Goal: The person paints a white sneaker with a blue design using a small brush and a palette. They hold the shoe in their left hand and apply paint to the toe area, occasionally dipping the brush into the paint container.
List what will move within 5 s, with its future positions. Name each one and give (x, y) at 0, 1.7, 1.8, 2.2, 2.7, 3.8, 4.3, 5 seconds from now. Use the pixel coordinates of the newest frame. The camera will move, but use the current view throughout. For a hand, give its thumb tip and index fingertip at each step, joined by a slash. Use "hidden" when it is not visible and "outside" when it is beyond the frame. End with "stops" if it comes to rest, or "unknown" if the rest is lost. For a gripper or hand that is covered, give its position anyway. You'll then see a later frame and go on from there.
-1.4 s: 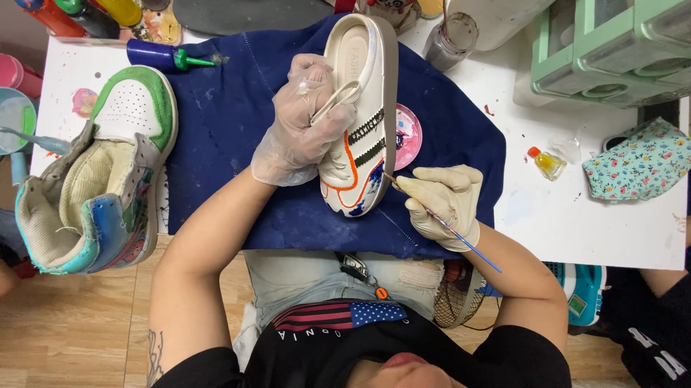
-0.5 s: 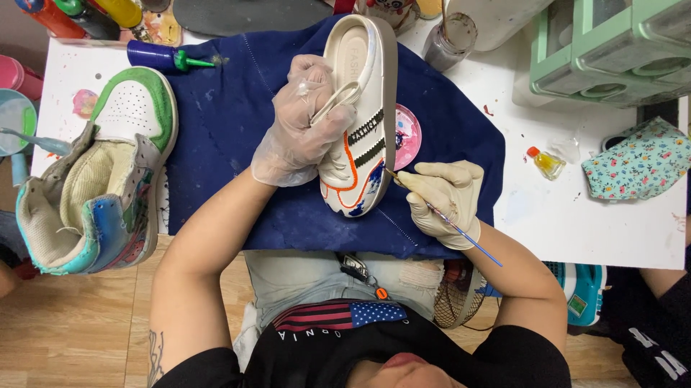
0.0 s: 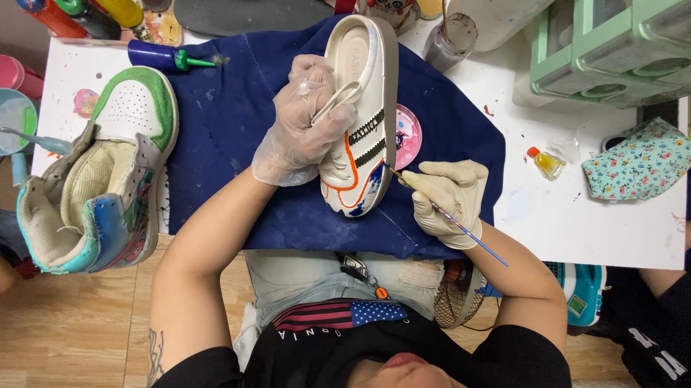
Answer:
small blue-handled paintbrush: (447, 216) (450, 220) (483, 180) (442, 146) (443, 145) (435, 240) (434, 240) (432, 246)
right hand: (415, 191)/(405, 176) (458, 184)/(457, 184) (456, 153)/(436, 152) (418, 134)/(413, 136) (418, 134)/(413, 137) (405, 223)/(394, 208) (398, 219)/(394, 203) (397, 225)/(391, 210)

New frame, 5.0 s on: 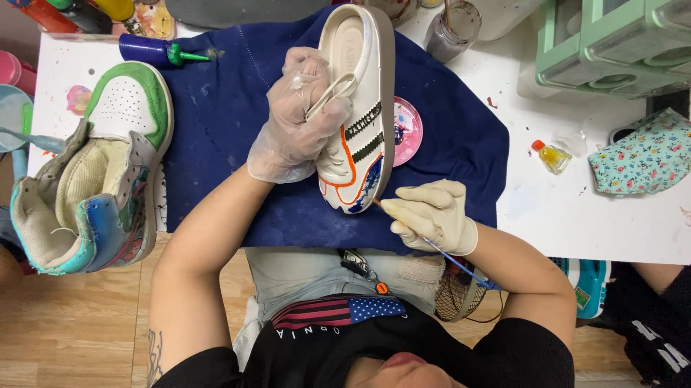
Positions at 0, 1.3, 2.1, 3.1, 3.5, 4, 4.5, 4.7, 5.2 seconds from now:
white sneaker with black stripes: (357, 110) (265, 124) (361, 100) stops
small blue-handled paintbrush: (432, 244) (371, 97) (449, 142) (431, 229) (431, 226) (431, 231) stops
left hand: (341, 96)/(333, 115) (241, 120)/(239, 120) (351, 87)/(320, 112) (342, 80)/(319, 109) (341, 79)/(319, 110) (343, 81)/(322, 109) (346, 87)/(319, 114) stops
right hand: (396, 222)/(391, 207) (343, 91)/(331, 90) (416, 131)/(409, 129) (402, 208)/(390, 195) (402, 208)/(392, 195) (402, 212)/(389, 199) (405, 207)/(393, 193) stops

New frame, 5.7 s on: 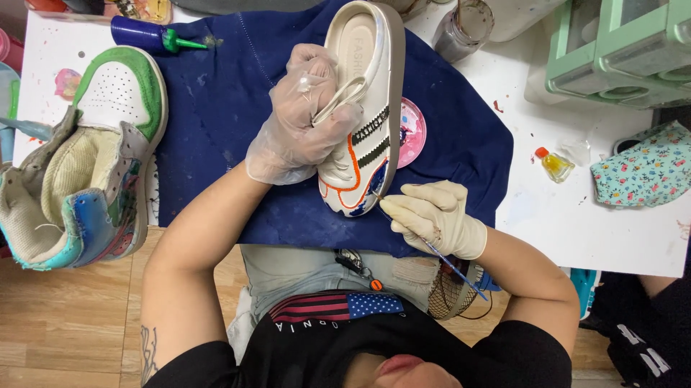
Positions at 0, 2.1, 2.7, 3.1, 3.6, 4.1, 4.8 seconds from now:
small blue-handled paintbrush: (431, 246) (453, 207) (454, 149) (457, 145) (440, 230) (420, 246) (428, 243)
left hand: (353, 101)/(318, 123) (352, 95)/(342, 112) (347, 90)/(331, 115) (349, 91)/(327, 117) stops
right hand: (396, 223)/(386, 206) (427, 182)/(436, 191) (417, 133)/(416, 135) (421, 130)/(418, 136) (407, 210)/(404, 197) (391, 218)/(387, 205) (407, 220)/(389, 206)

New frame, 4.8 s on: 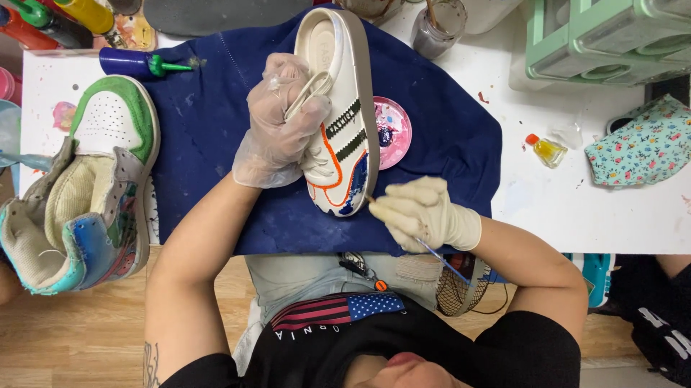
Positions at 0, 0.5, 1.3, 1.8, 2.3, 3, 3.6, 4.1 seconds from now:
white sneaker with black stripes: (339, 113) (339, 113) (340, 114) (341, 114) (341, 116) (341, 145) (335, 154) (331, 112)
small blue-handled paintbrush: (418, 239) (426, 231) (414, 248) (438, 185) (443, 193) (447, 135) (437, 142) (434, 132)
left hand: (321, 96)/(302, 123) (321, 97)/(303, 124) (321, 99)/(304, 124) (324, 88)/(310, 123) (326, 90)/(304, 124) (347, 105)/(299, 122) (347, 110)/(334, 124) (304, 60)/(302, 81)
right hand: (395, 218)/(376, 206) (398, 212)/(386, 197) (388, 229)/(379, 216) (404, 194)/(385, 195) (400, 195)/(382, 193) (421, 127)/(414, 131) (413, 136)/(406, 140) (406, 127)/(399, 132)

